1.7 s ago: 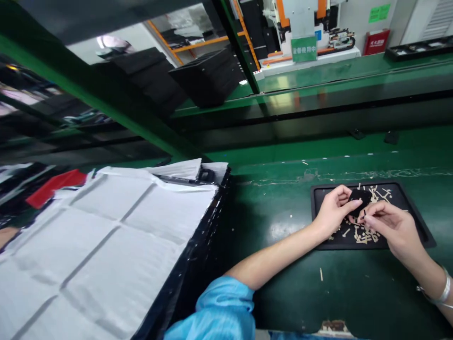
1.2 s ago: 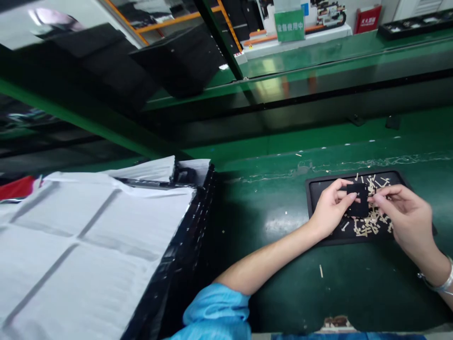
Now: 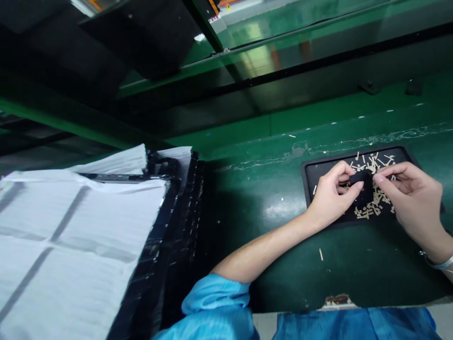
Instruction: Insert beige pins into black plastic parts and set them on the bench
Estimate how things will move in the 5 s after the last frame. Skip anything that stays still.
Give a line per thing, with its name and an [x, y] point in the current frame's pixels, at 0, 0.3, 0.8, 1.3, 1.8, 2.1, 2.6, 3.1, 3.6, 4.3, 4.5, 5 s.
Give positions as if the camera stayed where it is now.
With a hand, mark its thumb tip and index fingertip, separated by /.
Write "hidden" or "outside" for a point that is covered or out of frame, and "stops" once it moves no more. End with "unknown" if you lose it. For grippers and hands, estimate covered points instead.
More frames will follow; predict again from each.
left hand: [367, 184]/[353, 183] [367, 184]/[354, 183] [365, 183]/[357, 180] [367, 184]/[359, 183] [366, 184]/[359, 182] [368, 183]/[359, 182] [375, 182]/[354, 178] [378, 185]/[368, 171] [381, 198]/[374, 165] [358, 186]/[376, 169] [367, 188]/[372, 162] [367, 187]/[373, 164]
right hand: [375, 176]/[377, 177] [375, 178]/[379, 178] [375, 178]/[375, 179] [375, 176]/[376, 178] [375, 175]/[377, 177] [375, 176]/[376, 177] [378, 169]/[379, 171] [379, 184]/[385, 180] [371, 186]/[380, 182] [376, 182]/[380, 189] [382, 169]/[382, 181] [378, 174]/[381, 180]

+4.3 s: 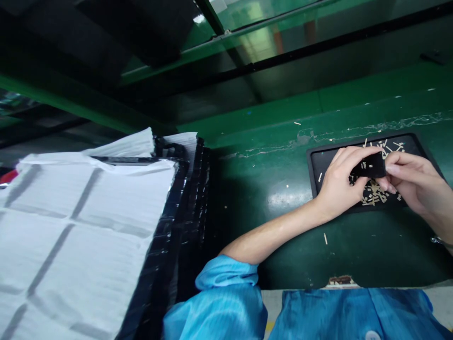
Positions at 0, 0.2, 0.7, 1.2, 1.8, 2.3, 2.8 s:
black plastic part: [369, 165] [369, 168] [362, 173] [362, 176] [331, 122] [296, 104] [310, 105]
left hand: [364, 173]/[384, 155] [374, 174]/[381, 148] [374, 174]/[382, 150] [379, 177]/[387, 151] [335, 117]/[338, 135] [303, 98]/[301, 100] [354, 167]/[350, 171]
right hand: [384, 167]/[387, 175] [390, 156]/[389, 168] [386, 161]/[389, 167] [395, 161]/[393, 170] [366, 175]/[366, 181] [349, 191]/[345, 189] [351, 185]/[352, 188]

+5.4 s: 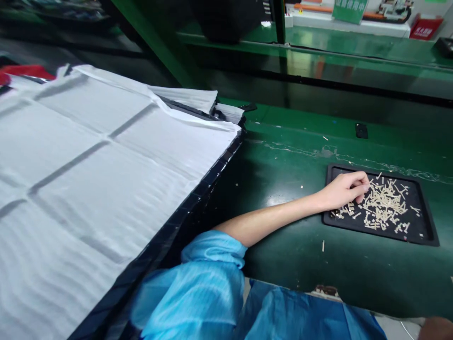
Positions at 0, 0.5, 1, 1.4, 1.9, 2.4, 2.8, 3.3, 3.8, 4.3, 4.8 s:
small beige pin: hidden hidden hidden hidden [371, 192] [370, 197] [371, 196] [370, 197] [371, 193] [365, 201] [363, 204]
left hand: [372, 188]/[365, 193] [372, 191]/[366, 195] [374, 192]/[368, 196] [373, 195]/[368, 199] [370, 198]/[369, 204] [366, 201]/[363, 209] [371, 197]/[367, 203] [368, 198]/[369, 204] [377, 196]/[366, 202] [371, 198]/[354, 200] [370, 201]/[354, 203]

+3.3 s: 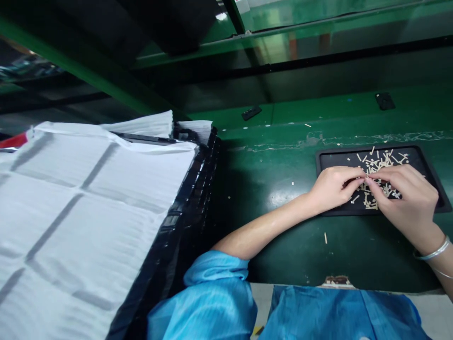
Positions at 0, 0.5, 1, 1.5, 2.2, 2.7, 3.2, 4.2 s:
black plastic part: [251, 112] [251, 112] [251, 112] [251, 112] [251, 112] [278, 108] [276, 104] [372, 171]
small beige pin: [366, 177] [364, 174] [358, 184] [358, 188] [362, 186] hidden hidden hidden
left hand: [364, 179]/[368, 184] [370, 176]/[362, 183] [363, 180]/[347, 185] [363, 184]/[348, 189] [367, 180]/[360, 189] [281, 108]/[276, 102] [280, 103]/[278, 104] [383, 176]/[360, 165]
right hand: [370, 182]/[367, 181] [386, 173]/[378, 169] [374, 186]/[366, 186] [361, 192]/[360, 194] [363, 191]/[364, 194] [366, 188]/[370, 190] [365, 188]/[366, 192] [378, 172]/[383, 172]

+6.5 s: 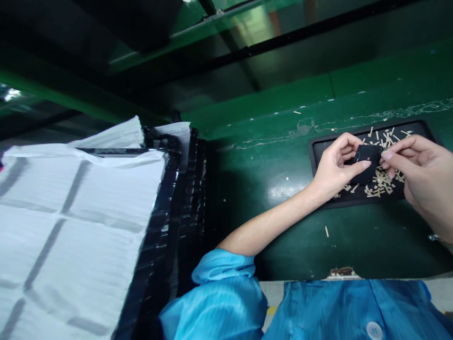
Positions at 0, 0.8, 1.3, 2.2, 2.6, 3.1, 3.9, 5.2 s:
black plastic part: [367, 162] [370, 164] [378, 159] [366, 160] [369, 163] [366, 161] [374, 156] [377, 176]
left hand: [387, 162]/[360, 152] [382, 164]/[364, 147] [392, 174]/[386, 143] [382, 168]/[383, 141] [374, 169]/[389, 149] [376, 169]/[386, 142] [391, 173]/[383, 139] [384, 157]/[369, 156]
right hand: [380, 154]/[386, 155] [380, 158]/[388, 154] [384, 161]/[393, 156] [383, 164]/[390, 162] [386, 159]/[392, 164] [385, 162]/[390, 162] [374, 165]/[381, 169] [381, 158]/[366, 151]

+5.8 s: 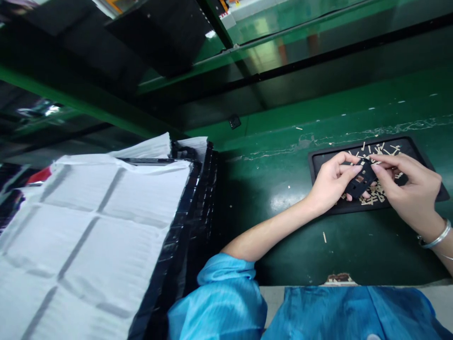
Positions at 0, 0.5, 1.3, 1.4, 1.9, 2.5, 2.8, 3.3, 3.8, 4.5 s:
black plastic part: [360, 178] [347, 119] [322, 100] stops
small beige pin: hidden hidden hidden hidden [350, 190] [366, 170] [367, 167] [369, 167] [366, 167] [363, 162]
left hand: [371, 163]/[359, 165] [342, 125]/[339, 128] [354, 151]/[357, 153] [353, 152]/[357, 154] [358, 155]/[359, 158] [370, 168]/[359, 181] [370, 166]/[367, 173] [370, 170]/[370, 178] [363, 172]/[366, 182] [363, 164]/[366, 170]
right hand: [376, 167]/[367, 161] [380, 160]/[374, 150] [348, 195]/[349, 197] [346, 196]/[350, 197] [354, 188]/[355, 195] [370, 173]/[367, 174] [367, 170]/[370, 168] [371, 168]/[373, 168] [369, 170]/[366, 170] [384, 158]/[381, 157]

